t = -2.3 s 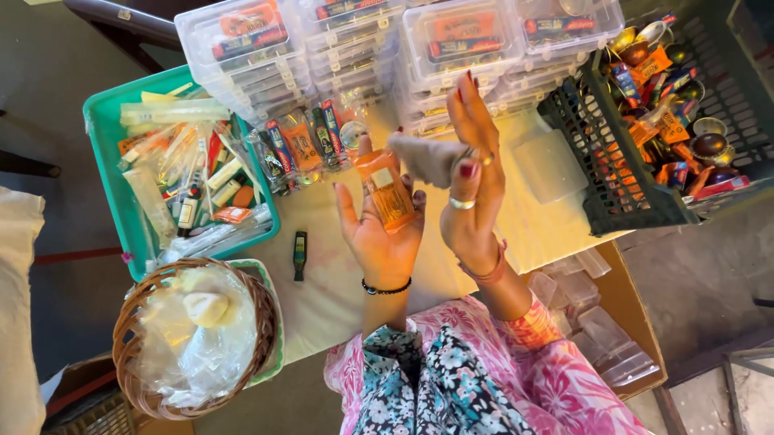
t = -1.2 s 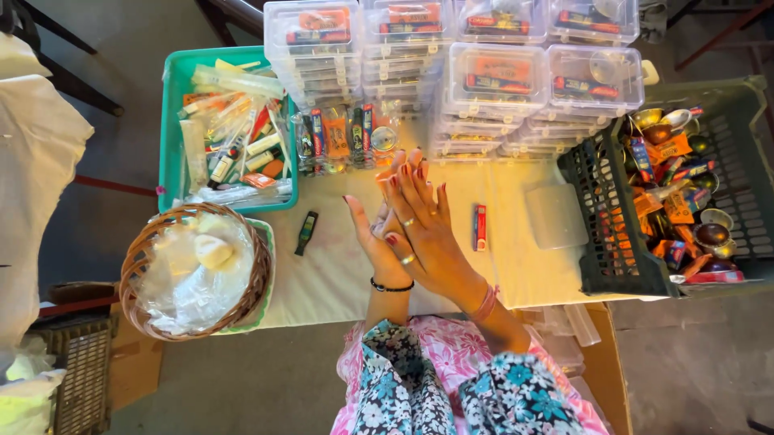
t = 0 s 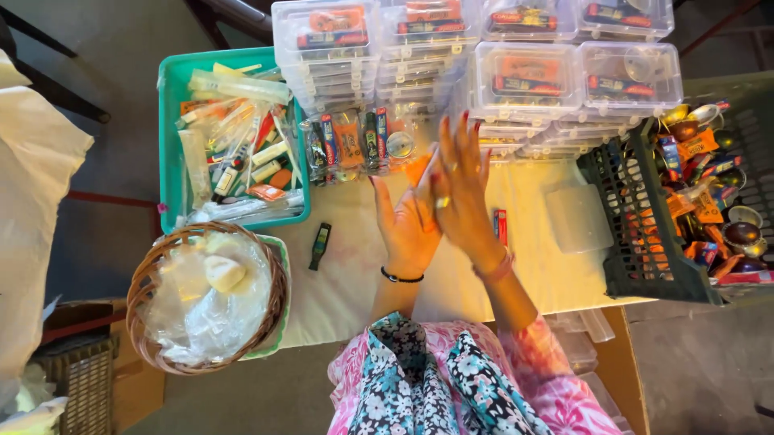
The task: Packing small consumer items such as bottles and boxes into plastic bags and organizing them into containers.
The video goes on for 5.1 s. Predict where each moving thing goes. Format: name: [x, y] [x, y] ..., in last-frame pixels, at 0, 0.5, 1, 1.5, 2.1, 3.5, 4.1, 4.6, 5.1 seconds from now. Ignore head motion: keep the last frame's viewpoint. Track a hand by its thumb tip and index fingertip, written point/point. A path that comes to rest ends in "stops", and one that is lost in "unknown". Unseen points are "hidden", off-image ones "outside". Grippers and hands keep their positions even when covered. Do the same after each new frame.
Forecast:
small orange soap packet: [422, 187] [407, 178] [411, 201] [395, 176] hidden [416, 207] [417, 229] [386, 194] [417, 219]
grey-brown wiping cloth: [427, 184] [407, 188] [424, 204] [411, 171] [403, 184] [451, 186] [438, 186] [414, 195] [439, 198]
left hand: [373, 175]/[442, 146] [367, 180]/[403, 145] [391, 172]/[423, 171] [359, 159]/[405, 134] [355, 163]/[410, 153] [407, 214]/[397, 207] [418, 228]/[409, 207] [395, 193]/[385, 182] [411, 217]/[404, 180]
right hand: [431, 174]/[444, 125] [407, 191]/[423, 147] [421, 205]/[412, 207] [420, 211]/[424, 176] [399, 213]/[394, 171] [479, 186]/[464, 192] [453, 189]/[442, 188] [424, 191]/[414, 177] [448, 188]/[438, 196]

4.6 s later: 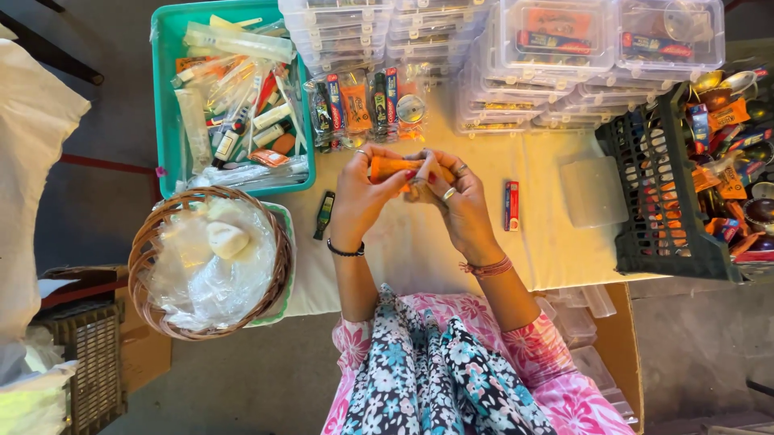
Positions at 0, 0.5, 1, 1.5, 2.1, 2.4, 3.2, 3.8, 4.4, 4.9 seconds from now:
small orange soap packet: [393, 170] [425, 198] [421, 134] [428, 150] [400, 150] [409, 161] [493, 200] stops
grey-brown wiping cloth: [426, 173] [452, 176] [416, 177] [440, 193] [420, 181] [428, 192] [514, 197] [441, 203] [521, 186] [516, 199]
small dark green bottle: [324, 214] [324, 214] [324, 214] [324, 214] [324, 214] [324, 214] [331, 201] [372, 190] [485, 209] [487, 216]
left hand: [405, 169]/[394, 158] [422, 196]/[416, 156] [401, 138]/[426, 122] [433, 149]/[407, 122] [417, 157]/[405, 146] [415, 170]/[411, 152] [344, 202]/[329, 185] [373, 199]/[363, 176] [451, 220]/[473, 198] [463, 224]/[477, 207]
right hand: [438, 169]/[427, 153] [462, 166]/[451, 175] [429, 196]/[439, 150] [429, 189]/[422, 177] [436, 190]/[436, 171] [433, 193]/[429, 182] [517, 209]/[521, 200] [448, 214]/[445, 199] [525, 194]/[521, 189] [523, 199]/[515, 204]

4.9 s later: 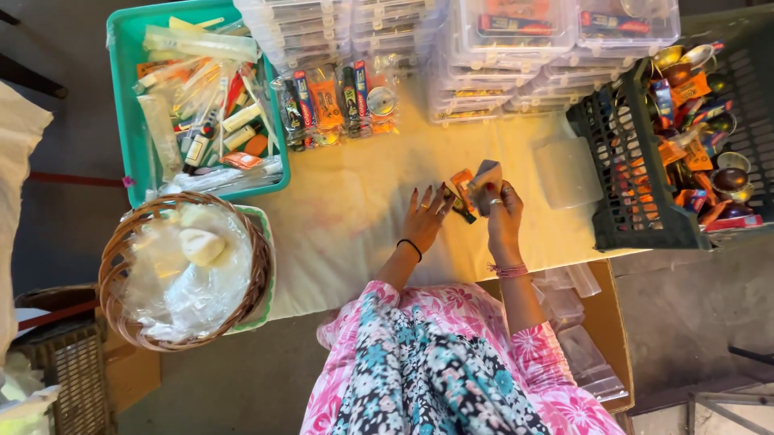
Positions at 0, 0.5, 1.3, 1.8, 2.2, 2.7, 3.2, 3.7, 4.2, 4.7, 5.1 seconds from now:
grey-brown wiping cloth: [485, 185] [474, 191] [430, 204] [371, 227] [373, 217] [365, 215] [382, 219] [461, 165] [434, 191] [425, 190] [429, 176]
small dark green bottle: [460, 204] [455, 207] [408, 198] [381, 187] [379, 180] [364, 181] [380, 194] [452, 209] [429, 187] [422, 186] [419, 212]
left hand: [438, 214]/[449, 196] [446, 225]/[459, 200] [414, 229]/[411, 181] [333, 201]/[382, 176] [325, 203]/[373, 174] [326, 211]/[361, 176] [353, 212]/[376, 181] [442, 232]/[434, 218] [403, 216]/[424, 242] [413, 219]/[424, 238] [414, 228]/[422, 247]
right hand: [491, 184]/[484, 190] [481, 192]/[475, 193] [431, 215]/[430, 201] [382, 242]/[370, 218] [379, 243]/[375, 200] [373, 237]/[382, 192] [390, 224]/[406, 186] [471, 156]/[462, 152] [441, 194]/[419, 193] [435, 197]/[415, 194] [435, 180]/[417, 180]

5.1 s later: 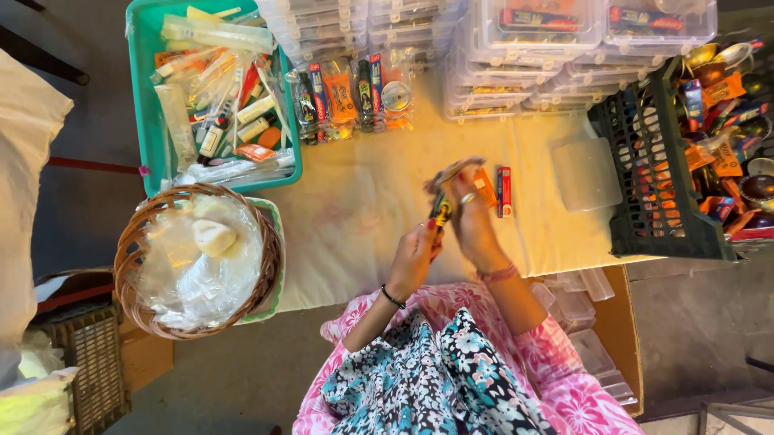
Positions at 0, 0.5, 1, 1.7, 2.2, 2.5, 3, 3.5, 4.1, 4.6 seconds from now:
grey-brown wiping cloth: [453, 173] [442, 189] [441, 196] [452, 165] [455, 153] [432, 181] [453, 152] [439, 166] [418, 203] [444, 156]
small dark green bottle: [440, 209] [446, 185] [445, 188] [440, 205] [441, 211] [427, 207] [435, 209] [433, 219] [410, 196] [440, 221]
left hand: [434, 225]/[441, 244] [430, 222]/[439, 244] [425, 226]/[436, 251] [430, 228]/[436, 245] [433, 233]/[441, 252] [408, 230]/[420, 250] [430, 234]/[436, 254] [432, 237]/[437, 248] [418, 242]/[433, 245] [437, 248]/[441, 264]
right hand: [459, 178]/[441, 176] [447, 201]/[431, 198] [449, 199]/[429, 204] [457, 168]/[429, 176] [462, 160]/[439, 161] [430, 194]/[412, 196] [460, 157]/[434, 164] [426, 190]/[418, 185] [416, 232]/[404, 223] [443, 175]/[419, 178]

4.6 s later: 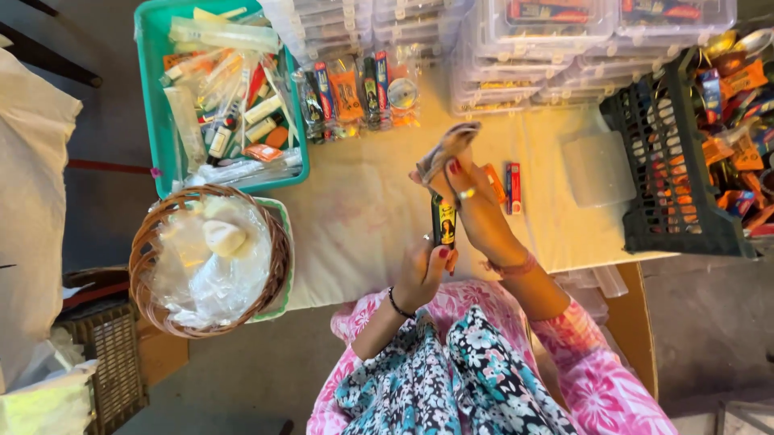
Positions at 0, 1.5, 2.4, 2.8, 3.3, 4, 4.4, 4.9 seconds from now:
grey-brown wiping cloth: [446, 152] [466, 155] [436, 198] [438, 200] [454, 152] [452, 163] [450, 161] [461, 164]
small dark green bottle: [444, 217] [442, 211] [431, 188] [433, 191] [437, 193] [429, 199] [433, 201] [440, 204]
left hand: [441, 245]/[446, 261] [432, 230]/[451, 241] [411, 224]/[406, 252] [410, 220]/[406, 254] [434, 228]/[435, 232] [429, 230]/[411, 230] [409, 224]/[425, 246] [415, 221]/[421, 255]
right hand: [446, 171]/[422, 175] [489, 157]/[456, 156] [444, 213]/[435, 203] [461, 171]/[434, 175] [445, 168]/[430, 170] [440, 190]/[432, 187] [427, 219]/[421, 212] [462, 176]/[432, 172]

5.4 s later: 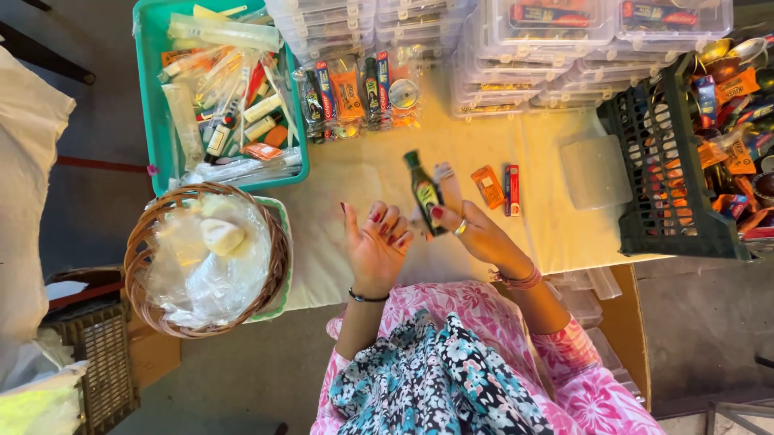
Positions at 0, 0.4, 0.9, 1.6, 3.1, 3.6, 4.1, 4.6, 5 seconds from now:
grey-brown wiping cloth: [447, 191] [441, 196] [457, 189] [433, 208] [446, 176] [396, 218] [401, 202] [453, 188] [482, 217]
small dark green bottle: [426, 196] [412, 218] [394, 198] [376, 204] [398, 229] [396, 218] [394, 208] [392, 199] [391, 214]
left hand: [345, 206]/[375, 224] [388, 208]/[405, 198] [377, 209]/[384, 193] [354, 214]/[360, 200] [384, 212]/[400, 220] [414, 231]/[410, 223] [410, 217]/[402, 197] [411, 202]/[397, 196] [392, 201]/[396, 197]
right hand: [442, 208]/[438, 212] [432, 231]/[431, 239] [425, 212]/[417, 204] [426, 209]/[412, 206] [452, 208]/[450, 192] [417, 230]/[405, 198] [421, 227]/[416, 196] [462, 209]/[459, 188] [478, 239]/[479, 224]

